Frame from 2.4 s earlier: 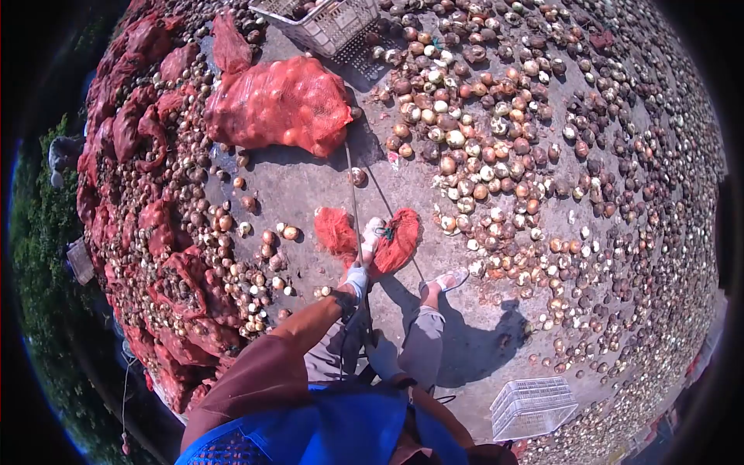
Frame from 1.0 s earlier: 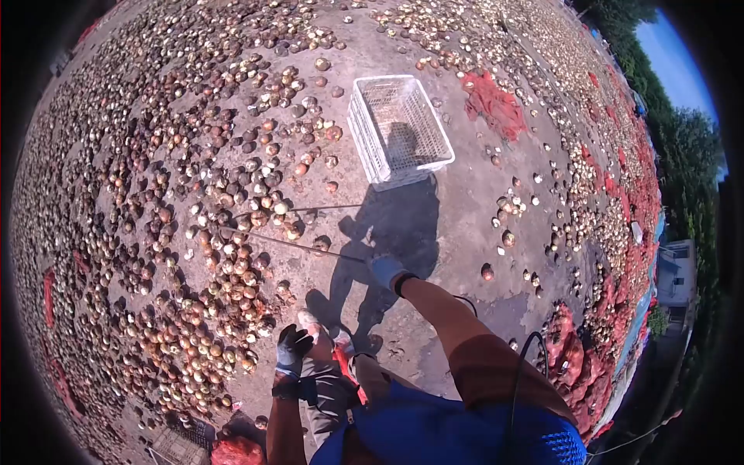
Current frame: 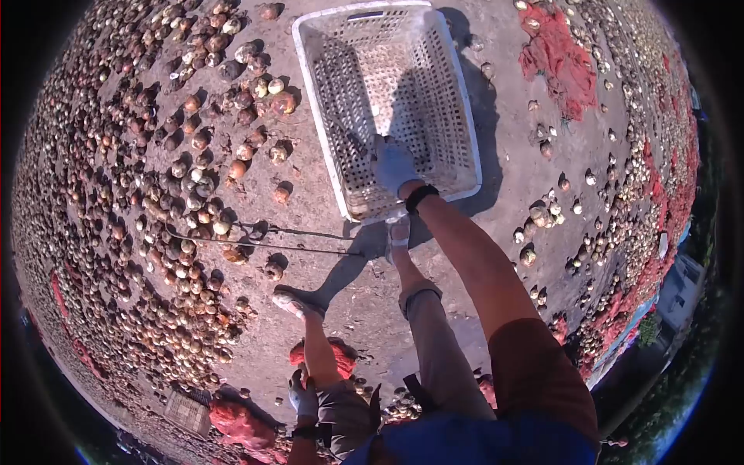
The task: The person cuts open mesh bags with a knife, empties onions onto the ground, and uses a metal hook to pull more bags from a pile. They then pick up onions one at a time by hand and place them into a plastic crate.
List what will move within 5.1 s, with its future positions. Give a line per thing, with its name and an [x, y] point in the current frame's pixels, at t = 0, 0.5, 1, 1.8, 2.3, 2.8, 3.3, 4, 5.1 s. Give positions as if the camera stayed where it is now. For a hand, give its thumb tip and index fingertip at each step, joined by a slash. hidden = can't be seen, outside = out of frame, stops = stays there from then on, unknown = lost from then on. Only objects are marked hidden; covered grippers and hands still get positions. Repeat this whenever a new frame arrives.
curved knife with wooden handle: hidden hidden [363, 126] [218, 369] [201, 428] [210, 438] [228, 451] [231, 440] [190, 413]
left hand: [310, 379]/[298, 371] [333, 367]/[313, 360] [318, 386]/[306, 382] [306, 448]/[314, 442] [300, 444]/[303, 440] [288, 462]/[291, 458] [249, 461]/[250, 457] [249, 451]/[251, 449] [263, 443]/[265, 442]
right hand: [374, 157]/[379, 141] [354, 146]/[361, 142] [355, 147]/[371, 141] [215, 374]/[212, 365] [202, 433]/[195, 423] [211, 442]/[207, 435] [227, 453]/[224, 449] [229, 440]/[227, 438] [190, 414]/[188, 411]

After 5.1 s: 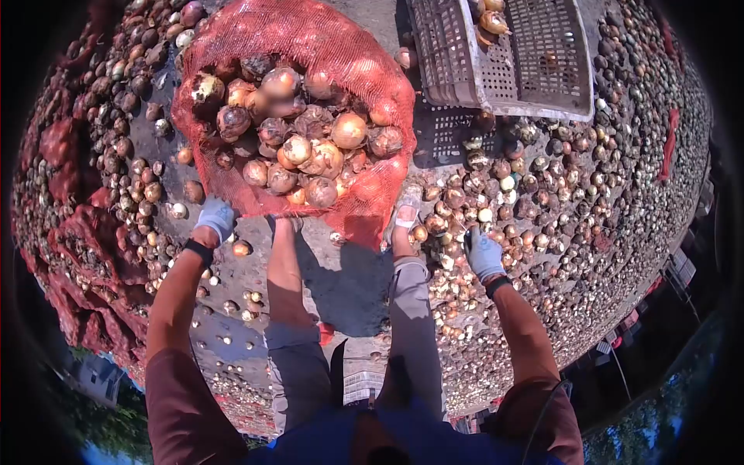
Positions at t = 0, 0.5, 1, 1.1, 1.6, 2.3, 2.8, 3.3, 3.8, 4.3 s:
curved knife with wooden handle: [468, 238] [462, 190] [358, 202] [294, 216] [272, 236] [271, 216] [280, 221] [280, 221] [269, 222] [275, 218]
flaky brown onion: hidden hidden hidden hidden [308, 174] [427, 135] hidden hidden hidden hidden
golden onion: hidden hidden hidden hidden hidden [319, 139] [339, 132] [430, 61] hidden hidden
reddish brown onion: hidden hidden hidden hidden [316, 90] [316, 90] [316, 90] [316, 90] [314, 76] [484, 19]
left hand: [236, 224]/[233, 221] [235, 227]/[233, 225] [309, 223]/[306, 210] [296, 225]/[310, 215] [278, 238]/[293, 236] [270, 215]/[286, 211] [279, 220]/[294, 215] [281, 223]/[296, 219] [269, 223]/[282, 218] [273, 220]/[289, 216]
right hand: [469, 241]/[475, 227] [465, 198]/[466, 192] [354, 222]/[360, 203] [305, 240]/[305, 214] [314, 175]/[303, 169] [418, 154]/[440, 117] [353, 160]/[333, 149] [431, 100]/[425, 58] [323, 96]/[298, 72] [478, 54]/[490, 8]

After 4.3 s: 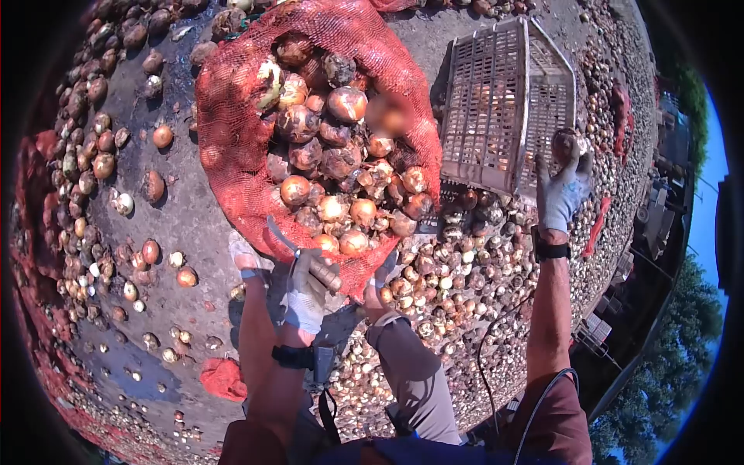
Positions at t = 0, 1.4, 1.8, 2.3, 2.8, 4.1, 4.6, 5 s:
curved knife with wooden handle: [300, 253] [289, 257] [291, 256] [293, 262] [282, 248] [281, 254] [275, 257] [267, 261]
mottled brown onion: [339, 160] [339, 160] [339, 160] [400, 177] hidden hidden hidden hidden
pale green blotchy onion: [267, 85] [267, 85] [267, 85] [267, 85] [267, 85] [532, 156] hidden hidden
left hand: [300, 256]/[315, 255] [290, 258]/[306, 258] [292, 257]/[310, 259] [296, 265]/[312, 263] [285, 247]/[300, 248] [283, 254]/[299, 253] [276, 253]/[294, 253] [269, 257]/[286, 257]
right hand: [550, 163]/[581, 143] [382, 162]/[413, 122] [380, 176]/[407, 135] [395, 187]/[415, 169] [349, 138]/[365, 95] [527, 166]/[541, 154] [276, 181]/[268, 165] [283, 184]/[282, 165]

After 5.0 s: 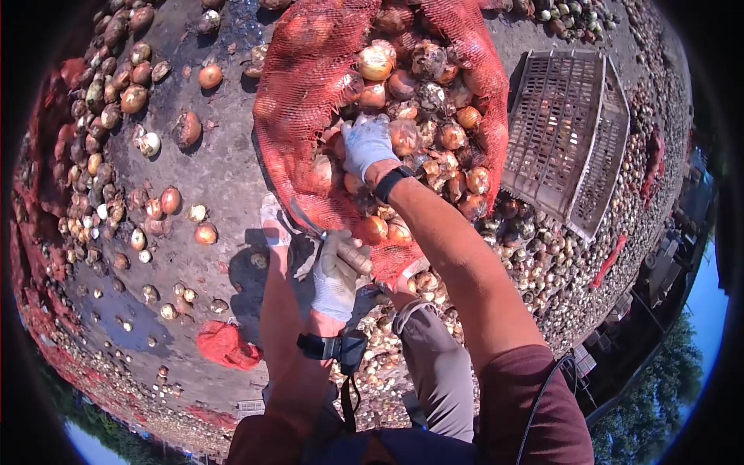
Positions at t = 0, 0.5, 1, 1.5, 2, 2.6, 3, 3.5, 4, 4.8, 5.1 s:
curved knife with wooden handle: [325, 236] [325, 235] [324, 237] [343, 237] [352, 234] [348, 247] [344, 246] [349, 246] [354, 240] [363, 235] [362, 237]
pinkish onion: [366, 126] [574, 206] hidden hidden hidden hidden hidden hidden hidden hidden hidden
orange onion: hidden [368, 205] [405, 195] [445, 184] [597, 172] hidden hidden hidden hidden hidden hidden
smooth orange onion: hidden hidden hidden hidden [419, 236] [419, 236] [406, 230] [473, 243] hidden hidden hidden
golden orange onion: hidden hidden hidden hidden hidden hidden hidden hidden [410, 232] [618, 199] hidden
left hand: [330, 233]/[346, 236] [329, 232]/[348, 235] [331, 236]/[345, 237] [328, 235]/[366, 242] [361, 232]/[372, 236] [348, 245]/[365, 256] [347, 246]/[358, 256] [359, 244]/[367, 263] [360, 238]/[370, 253] [369, 238]/[380, 242] [371, 237]/[381, 245]
right hand: [349, 155]/[351, 133] [561, 203]/[590, 200] [337, 182]/[322, 166] [434, 196]/[435, 170] [479, 240]/[496, 211] [437, 210]/[452, 182] [385, 247]/[377, 225] [443, 247]/[488, 233] [425, 236]/[439, 217] [559, 230]/[588, 221] [447, 209]/[473, 218]

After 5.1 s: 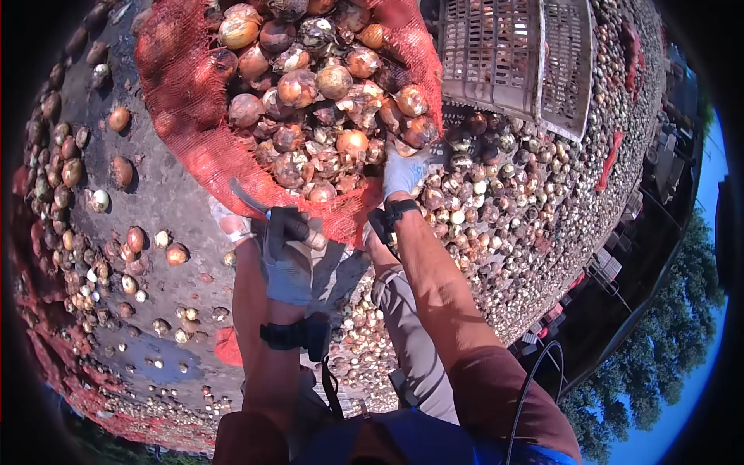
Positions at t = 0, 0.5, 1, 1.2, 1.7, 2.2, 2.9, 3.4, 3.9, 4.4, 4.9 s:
curved knife with wooden handle: [271, 214] [281, 212] [287, 213] [284, 212] [286, 212] [281, 208] [270, 202] [270, 200] [274, 199] [284, 199] [286, 206]
full red mesh bag of onions: [291, 105] [291, 105] [291, 105] [291, 105] [291, 105] [291, 105] [290, 76] [295, 92] stops
dark red onion: [418, 131] [588, 159] hidden hidden hidden hidden hidden hidden hidden hidden hidden
orange onion: [352, 144] [352, 144] [351, 144] [348, 142] [348, 137] [623, 86] hidden hidden hidden hidden hidden
small reddish onion: hidden hidden hidden hidden hidden hidden [397, 39] [601, 50] hidden hidden hidden
small orange onion: hidden hidden hidden hidden hidden hidden hidden hidden [377, 125] [597, 62] hidden
left hand: [280, 211]/[297, 215] [290, 211]/[306, 212] [300, 214]/[310, 229] [294, 213]/[306, 227] [292, 209]/[307, 217] [279, 209]/[302, 211] [276, 205]/[292, 206] [273, 204]/[294, 203] [264, 222]/[300, 204] [275, 218]/[312, 209] [283, 215]/[308, 207]
right hand: [388, 144]/[425, 145] [562, 151]/[616, 159] [357, 158]/[351, 128] [340, 158]/[349, 128] [346, 161]/[335, 133] [599, 95]/[648, 103] [391, 54]/[407, 37] [568, 66]/[614, 58] [376, 142]/[383, 108] [489, 102]/[512, 71] [400, 106]/[434, 95]

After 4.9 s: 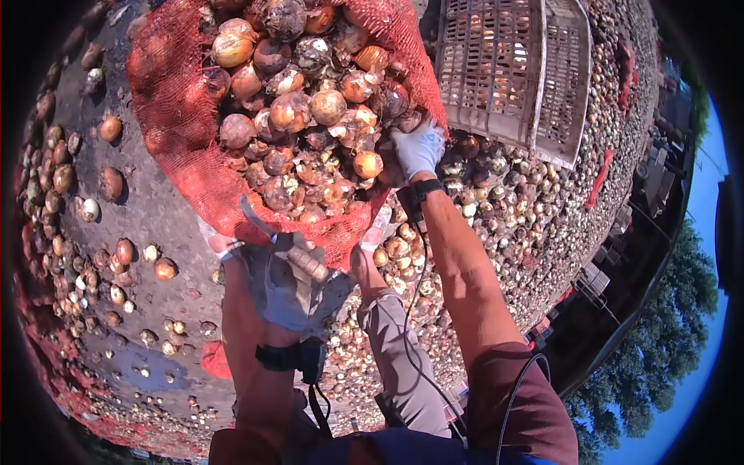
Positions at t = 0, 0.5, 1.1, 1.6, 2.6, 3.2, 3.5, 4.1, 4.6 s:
curved knife with wooden handle: [277, 238] [281, 240] [284, 241] [279, 240] [282, 239] [275, 242] [275, 243] [271, 245] [262, 242]
brown onion: [409, 121] [626, 127] hidden hidden hidden hidden hidden hidden hidden
grayish brown onion: hidden [394, 174] [353, 221] [331, 206] [331, 206] [331, 206] [331, 206] [331, 206] hidden
round tan onion: [328, 107] [328, 107] [328, 107] [328, 107] [328, 107] [328, 107] [328, 102] [586, 128] hidden
left hand: [273, 249]/[298, 239] [274, 247]/[304, 240] [294, 249]/[312, 250] [282, 243]/[305, 248] [287, 249]/[309, 245] [279, 251]/[303, 249] [277, 251]/[301, 250] [272, 246]/[293, 242] [265, 245]/[285, 240]
right hand: [394, 133]/[429, 122] [579, 149]/[631, 162] [354, 236]/[354, 203] [418, 111]/[408, 80] [375, 141]/[384, 124] [370, 150]/[385, 119] [326, 135]/[316, 98] [534, 129]/[592, 131] [301, 138]/[286, 111]

